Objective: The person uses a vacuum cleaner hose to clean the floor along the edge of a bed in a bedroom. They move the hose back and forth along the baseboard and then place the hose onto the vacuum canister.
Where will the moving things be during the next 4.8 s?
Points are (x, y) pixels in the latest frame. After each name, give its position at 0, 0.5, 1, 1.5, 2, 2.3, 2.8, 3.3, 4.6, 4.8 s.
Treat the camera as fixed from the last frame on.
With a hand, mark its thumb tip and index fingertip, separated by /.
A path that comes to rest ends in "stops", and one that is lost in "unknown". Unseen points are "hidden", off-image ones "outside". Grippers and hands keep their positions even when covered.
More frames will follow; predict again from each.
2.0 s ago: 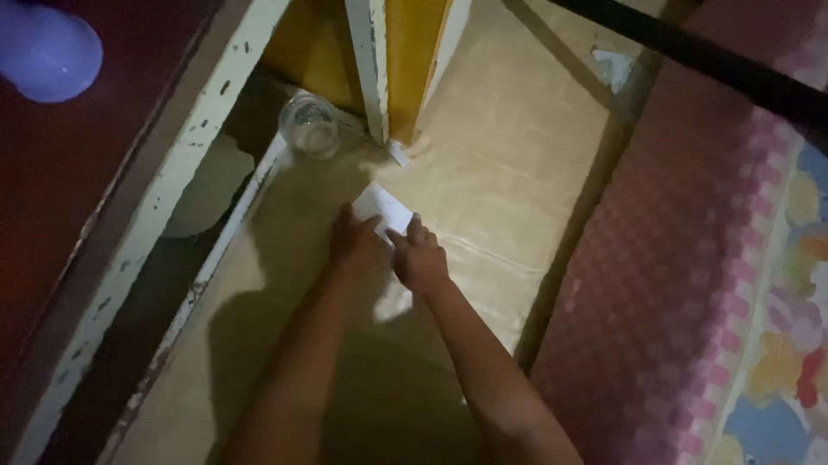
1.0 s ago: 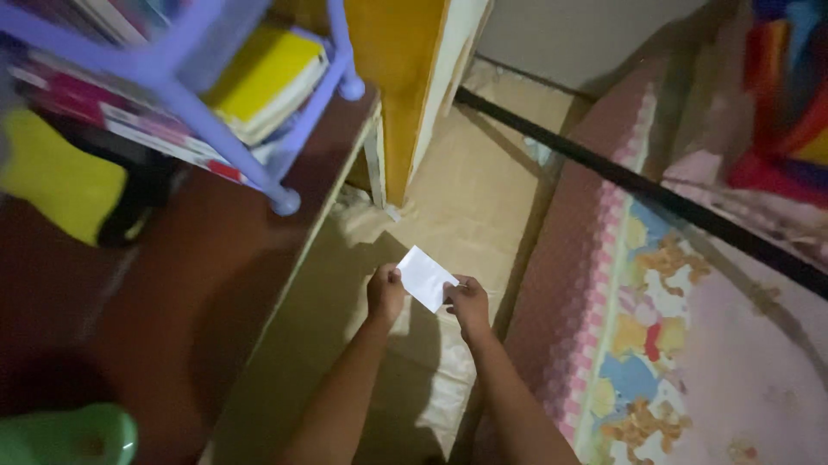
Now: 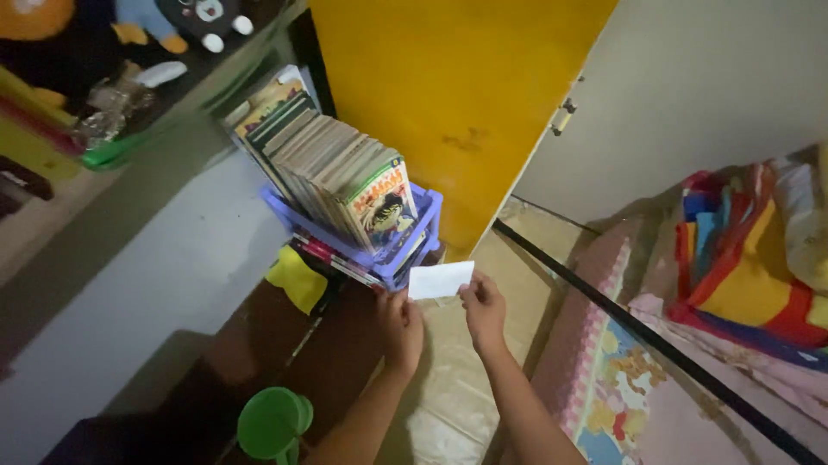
white folded paper: (440, 280) (391, 219) (388, 215) (388, 222) stops
black vacuum wand with grey hose: (673, 355) (673, 355) (673, 355) (673, 355) (673, 355) (683, 368) (671, 389) (618, 371) (530, 417) (526, 418)
left hand: (411, 303)/(411, 294) (367, 243)/(369, 244) (371, 233)/(365, 223) (515, 263)/(513, 252) (664, 312)/(667, 301) (708, 355)/(714, 340) (712, 386)/(710, 373) (690, 402)/(675, 392) (549, 438)/(539, 426) (539, 453)/(530, 437)
right hand: (465, 287)/(468, 274) (415, 229)/(424, 203) (418, 232)/(419, 209) (548, 269)/(549, 268) (720, 355)/(715, 349) (765, 398)/(763, 392) (763, 431)/(763, 418) (723, 444)/(723, 436) outside outside

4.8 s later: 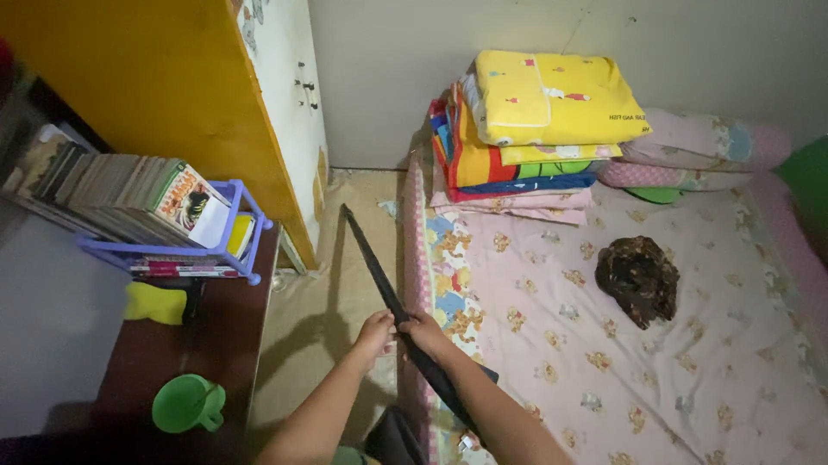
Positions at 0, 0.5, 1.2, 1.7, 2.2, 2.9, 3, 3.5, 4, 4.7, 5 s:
black vacuum wand with grey hose: (395, 307) (401, 302) (424, 276) (428, 275) (418, 301) (401, 328) (402, 327) (397, 309) (384, 315) (410, 352) (402, 368)
left hand: (390, 316)/(388, 312) (399, 311)/(397, 307) (431, 269)/(425, 266) (433, 253)/(428, 251) (412, 280)/(412, 275) (395, 337)/(394, 329) (397, 337)/(398, 330) (401, 319)/(404, 318) (390, 326)/(390, 327) (415, 373)/(404, 363) (405, 394)/(399, 381)
right hand: (390, 329)/(396, 314) (404, 313)/(409, 310) (441, 267)/(435, 274) (449, 264)/(450, 271) (427, 306)/(429, 291) (407, 384)/(416, 359) (411, 384)/(418, 358) (425, 362)/(424, 338) (416, 366)/(416, 344) (431, 438)/(436, 406) outside/(423, 435)

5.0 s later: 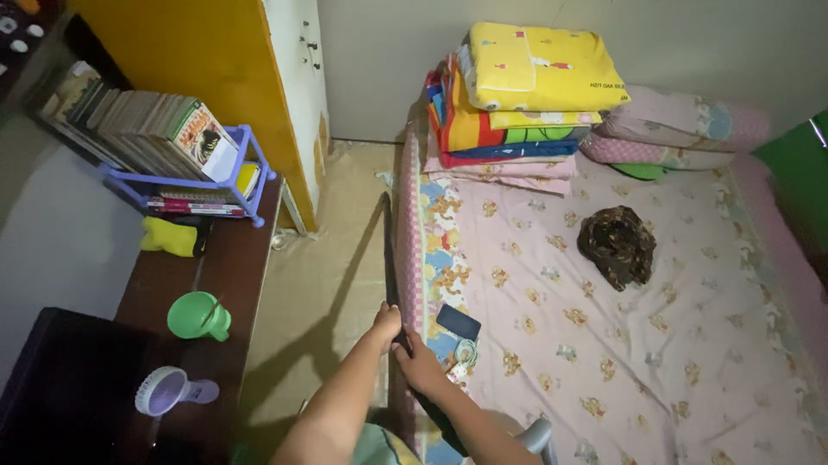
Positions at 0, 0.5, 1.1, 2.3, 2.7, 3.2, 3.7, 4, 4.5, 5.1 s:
black vacuum wand with grey hose: (392, 300) (356, 310) (396, 335) (361, 381) (348, 384) (350, 400) (339, 415) (340, 414) (341, 404) (344, 422)
left hand: (392, 309)/(388, 302) (357, 316)/(361, 317) (393, 340)/(396, 338) (366, 380)/(362, 379) (354, 382)/(352, 380) (362, 392)/(357, 393) (351, 407)/(342, 407) (350, 404)/(343, 405) (355, 400)/(347, 401) (357, 415)/(350, 416)
right hand: (397, 349)/(404, 331) (366, 362)/(371, 340) (407, 393)/(413, 365) outside/(377, 423) outside/(361, 421) outside/(364, 452) outside/(355, 462) outside outside/(350, 435) outside/(358, 457)

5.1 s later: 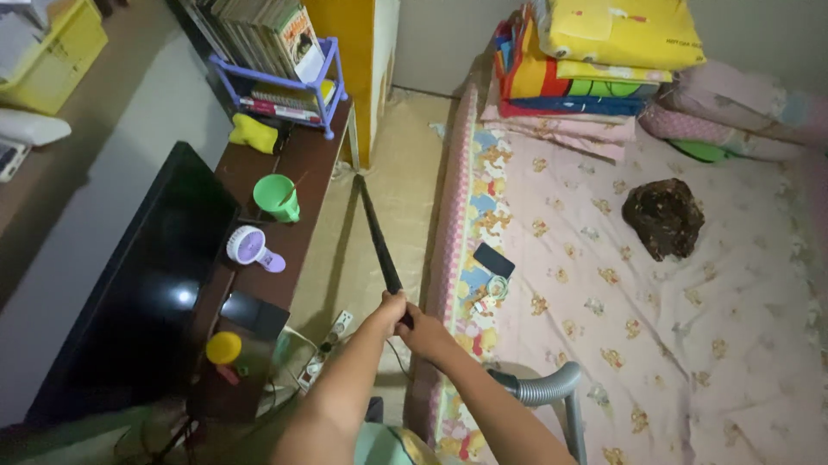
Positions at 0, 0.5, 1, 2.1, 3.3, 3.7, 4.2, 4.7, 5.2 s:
black vacuum wand with grey hose: (393, 285) (396, 314) (392, 283) (396, 342) (365, 310) (374, 335) (391, 374) (393, 389) (387, 337)
left hand: (403, 289)/(393, 294) (405, 317)/(398, 322) (400, 287)/(391, 292) (405, 342)/(398, 348) (377, 307)/(367, 315) (379, 326)/(371, 335) (402, 359)/(387, 365) (403, 386)/(390, 387) (401, 340)/(387, 337)
right hand: (398, 327)/(405, 306) (405, 363)/(410, 339) (399, 322)/(405, 304) (406, 396)/(410, 369) (387, 367)/(392, 353) (401, 396)/(407, 379) (434, 461)/(439, 431) outside (425, 418)/(440, 407)

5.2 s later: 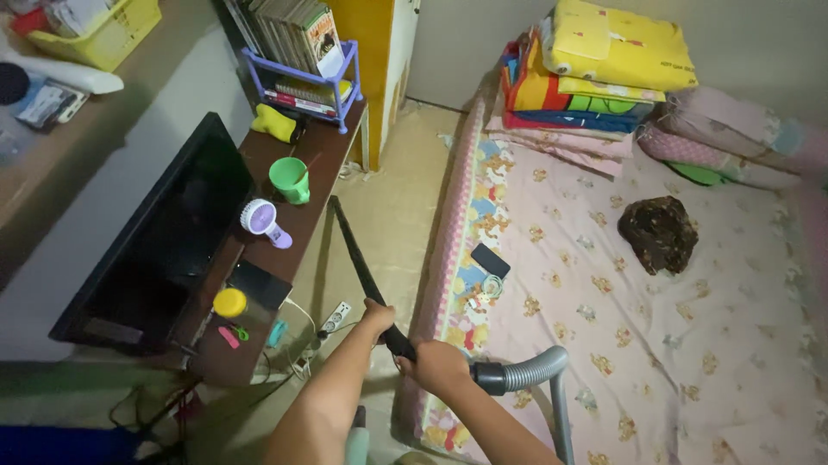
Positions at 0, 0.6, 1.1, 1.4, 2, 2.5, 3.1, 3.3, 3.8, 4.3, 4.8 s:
black vacuum wand with grey hose: (375, 298) (364, 270) (367, 304) (375, 335) (393, 371) (398, 377) (407, 361) (405, 343) (403, 317) (431, 310) (458, 309)
left hand: (389, 308)/(377, 306) (375, 282)/(363, 281) (383, 312)/(362, 310) (390, 339)/(372, 337) (407, 396)/(403, 377) (424, 385)/(409, 372) (434, 366)/(403, 347) (427, 343)/(406, 326) (428, 331)/(407, 311) (439, 319)/(440, 309) (453, 325)/(458, 304)
right hand: (402, 362)/(417, 356) (383, 328)/(395, 317) (395, 365)/(401, 347) (405, 407)/(424, 397) (446, 451)/(445, 418) (471, 464)/(468, 431) (481, 444)/(482, 414) (480, 421)/(480, 392) (462, 393)/(467, 359) (458, 350)/(453, 326) (483, 336)/(480, 318)

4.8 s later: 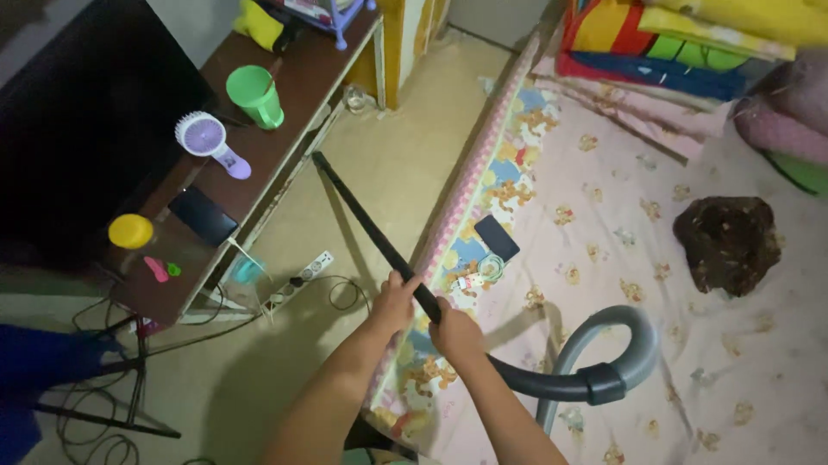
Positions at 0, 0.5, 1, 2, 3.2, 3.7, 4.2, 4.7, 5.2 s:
black vacuum wand with grey hose: (417, 287) (419, 275) (405, 237) (400, 276) (356, 265) (356, 269) (381, 295) (377, 294) (366, 285)
left hand: (409, 303)/(421, 279) (409, 280)/(415, 256) (393, 239)/(398, 220) (388, 278)/(390, 255) (345, 269)/(348, 250) (346, 271)/(348, 250) (371, 296)/(371, 277) (365, 296)/(363, 276) (357, 287)/(357, 268)
right hand: (434, 327)/(440, 303) (444, 317)/(447, 291) (421, 265)/(428, 244) (420, 312)/(423, 286) (367, 293)/(373, 271) (367, 298)/(373, 285) (401, 331)/(406, 308) (393, 325)/(401, 305) (387, 315)/(387, 299)

